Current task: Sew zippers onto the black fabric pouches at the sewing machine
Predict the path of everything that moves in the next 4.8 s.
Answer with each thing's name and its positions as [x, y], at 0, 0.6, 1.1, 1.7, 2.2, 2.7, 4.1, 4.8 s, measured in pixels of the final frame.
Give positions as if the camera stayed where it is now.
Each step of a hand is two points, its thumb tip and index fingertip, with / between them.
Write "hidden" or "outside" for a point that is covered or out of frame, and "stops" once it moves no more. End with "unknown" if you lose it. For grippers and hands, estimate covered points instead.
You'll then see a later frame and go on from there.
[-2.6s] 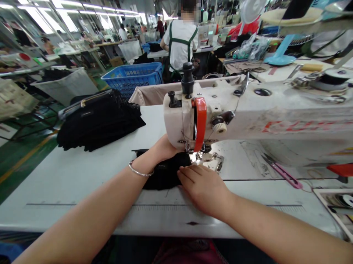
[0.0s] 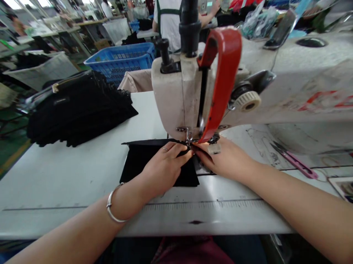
black zippered fabric pouch: [159, 163] [160, 162] [158, 161] [158, 162] [157, 161] [157, 156] [159, 153] [159, 153]
left hand: [180, 161]/[193, 154] [180, 161]/[193, 153] [179, 163]/[191, 151] [184, 170]/[193, 159] [184, 173]/[195, 162] [184, 167]/[194, 161] [186, 174]/[193, 171] [184, 170]/[191, 170]
right hand: [199, 150]/[198, 152] [214, 135]/[212, 136] [216, 163]/[207, 156] [203, 185]/[193, 182] [201, 184]/[196, 184] [200, 182]/[193, 180] [206, 177]/[198, 177] [206, 177]/[198, 178]

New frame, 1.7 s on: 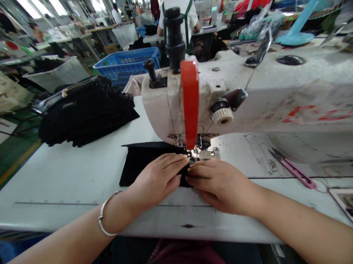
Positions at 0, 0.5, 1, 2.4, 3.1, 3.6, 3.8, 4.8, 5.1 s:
black zippered fabric pouch: [156, 165] [154, 164] [155, 159] [157, 156] [157, 156] [156, 155] [156, 155] [156, 142] [155, 138]
left hand: [179, 173]/[189, 163] [181, 176]/[192, 166] [181, 170]/[191, 165] [182, 178]/[189, 175] [180, 174]/[187, 173] [181, 172]/[188, 170] [182, 176]/[189, 175] [180, 159]/[185, 159] [180, 152]/[185, 152]
right hand: [198, 189]/[188, 186] [196, 188]/[192, 188] [195, 186]/[188, 184] [201, 182]/[194, 181] [201, 181]/[194, 182] [199, 184]/[192, 182] [199, 185]/[195, 185] [195, 174]/[188, 163] [195, 172]/[188, 160]

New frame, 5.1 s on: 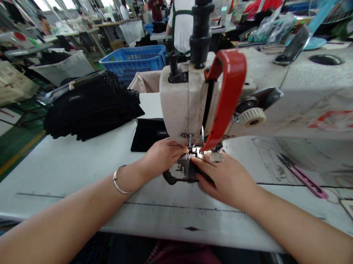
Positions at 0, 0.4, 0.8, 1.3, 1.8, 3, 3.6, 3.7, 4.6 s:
black zippered fabric pouch: [160, 136] [159, 136] [150, 149] [164, 189] [167, 194] [173, 187] stops
left hand: [184, 152]/[189, 152] [184, 151]/[189, 151] [180, 154]/[186, 153] [173, 160]/[188, 161] [182, 168]/[187, 167] [164, 228]/[173, 192] [184, 228]/[199, 227] [184, 228]/[198, 226] [187, 233]/[196, 229]
right hand: [200, 173]/[193, 161] [199, 173]/[192, 161] [199, 175]/[192, 164] [195, 180]/[184, 165] [196, 184]/[185, 168] [194, 224]/[197, 229] [211, 249]/[202, 243] [211, 248]/[202, 242] [212, 251]/[203, 245]

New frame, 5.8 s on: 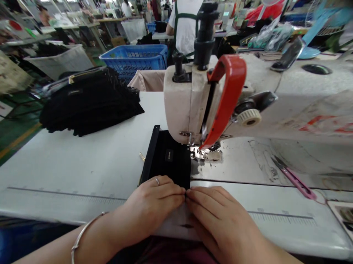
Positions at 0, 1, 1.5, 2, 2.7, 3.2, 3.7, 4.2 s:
black zippered fabric pouch: [167, 160] [165, 136] [162, 130] [160, 130] [152, 167] [159, 180] [159, 178] [158, 177]
left hand: [177, 205]/[188, 203] [181, 159]/[189, 162] [180, 151]/[187, 153] [180, 149]/[186, 152] [180, 169]/[189, 160] [191, 198]/[192, 172] [191, 196]/[191, 187] [185, 192]/[187, 186]
right hand: [195, 214]/[185, 206] [194, 178]/[188, 166] [193, 174]/[187, 168] [192, 171]/[185, 168] [194, 176]/[189, 175] [202, 177]/[194, 177] [204, 175]/[192, 173] [202, 177]/[189, 172]

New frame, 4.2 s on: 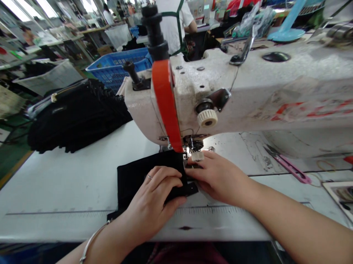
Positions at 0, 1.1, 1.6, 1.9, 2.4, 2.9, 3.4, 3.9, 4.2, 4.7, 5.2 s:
black zippered fabric pouch: [152, 183] [153, 183] [154, 181] [152, 184] [152, 174] [153, 160] [152, 159] [153, 155] [152, 149] [152, 150] [151, 154]
left hand: [181, 195]/[181, 188] [172, 167]/[183, 169] [179, 177]/[191, 171] [186, 195]/[188, 177] [185, 191]/[187, 176] [180, 171]/[184, 163] [182, 172]/[185, 169] [181, 169]/[185, 167] [178, 165]/[182, 162] [177, 165]/[181, 163] [180, 166]/[183, 165]
right hand: [197, 177]/[184, 173] [192, 188]/[188, 186] [194, 188]/[188, 186] [196, 177]/[187, 175] [198, 172]/[184, 164] [197, 172]/[187, 166] [192, 169]/[189, 170] [192, 168]/[188, 169] [195, 164]/[192, 163] [194, 163]/[198, 166] [190, 167]/[188, 168]

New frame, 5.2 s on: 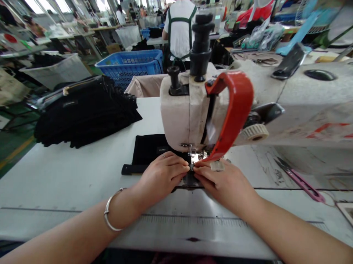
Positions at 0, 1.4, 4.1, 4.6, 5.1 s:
black zippered fabric pouch: [159, 156] [149, 152] hidden hidden hidden
black zippered fabric pouch: [78, 105] [78, 105] [78, 105] [82, 105] outside
left hand: [189, 171]/[191, 171] [184, 161]/[186, 162] [80, 129]/[78, 120] [80, 130]/[79, 121] [8, 114]/[18, 106]
right hand: [198, 174]/[195, 174] [196, 166]/[195, 167] unknown

